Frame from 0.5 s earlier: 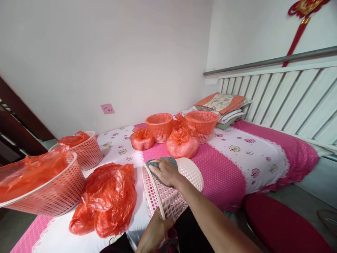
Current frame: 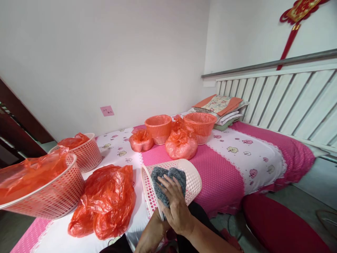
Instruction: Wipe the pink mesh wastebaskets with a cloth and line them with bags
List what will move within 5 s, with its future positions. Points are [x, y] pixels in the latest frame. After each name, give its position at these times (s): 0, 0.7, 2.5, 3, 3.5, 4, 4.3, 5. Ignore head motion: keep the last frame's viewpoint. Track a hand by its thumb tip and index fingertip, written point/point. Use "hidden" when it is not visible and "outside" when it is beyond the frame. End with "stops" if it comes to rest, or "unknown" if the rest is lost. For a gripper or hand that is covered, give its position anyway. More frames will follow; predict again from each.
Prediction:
grey cleaning cloth: [170, 181] [190, 172] [174, 163] [161, 169] [170, 180] [188, 172] [191, 174] [200, 189]
right hand: [161, 199]/[154, 184] [188, 162]/[185, 159] [160, 153]/[166, 160] [144, 162]/[148, 172] [157, 199]/[152, 181] [181, 163]/[178, 159] [188, 166]/[188, 160] [200, 183]/[197, 171]

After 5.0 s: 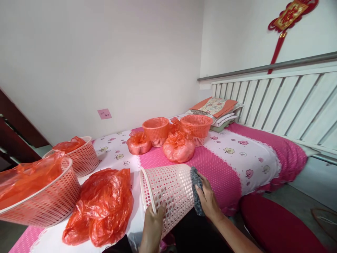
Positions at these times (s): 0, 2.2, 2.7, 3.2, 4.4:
grey cleaning cloth: [197, 190] [165, 177] [174, 170] [188, 170] [191, 179]
left hand: [169, 199]/[167, 190] [171, 209]/[169, 199] [171, 206]/[172, 202] [172, 207]/[173, 201] [167, 204]/[164, 192]
right hand: [198, 184]/[194, 172] [144, 187]/[146, 173] [159, 164]/[162, 167] [183, 162]/[185, 166] [195, 168]/[187, 163]

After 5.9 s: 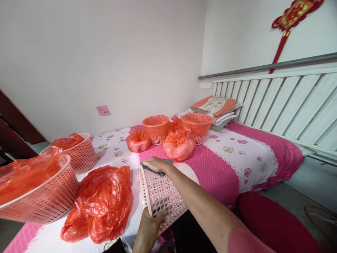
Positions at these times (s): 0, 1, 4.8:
grey cleaning cloth: [157, 167] [163, 178] [195, 173]
right hand: [146, 166]/[147, 170] [148, 194]/[144, 181] [193, 166]/[191, 164]

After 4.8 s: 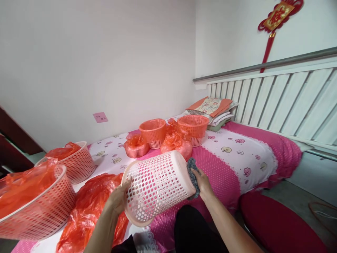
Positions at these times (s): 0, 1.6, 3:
pale pink mesh wastebasket: hidden [149, 186] [141, 188]
grey cleaning cloth: [193, 177] [165, 165] [178, 177]
right hand: [190, 169]/[189, 168] [166, 164]/[163, 161] [179, 177]/[178, 164]

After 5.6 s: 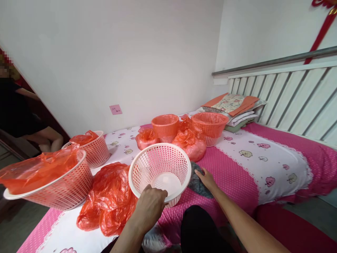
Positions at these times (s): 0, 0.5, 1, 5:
pale pink mesh wastebasket: [160, 174] [163, 174] [166, 174] [167, 185]
grey cleaning cloth: [197, 179] [202, 187] stops
red plastic bag: [114, 198] [114, 198] [114, 198] [176, 161]
left hand: [162, 200]/[163, 203] [160, 202]/[167, 206] [159, 201]/[164, 201] [166, 159]/[166, 161]
right hand: [196, 169]/[199, 167] [185, 160]/[185, 152] [191, 168]/[191, 157] [200, 153]/[199, 149]

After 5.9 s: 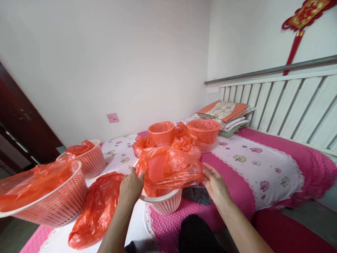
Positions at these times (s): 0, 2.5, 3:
red plastic bag: [168, 169] [159, 183] [161, 184]

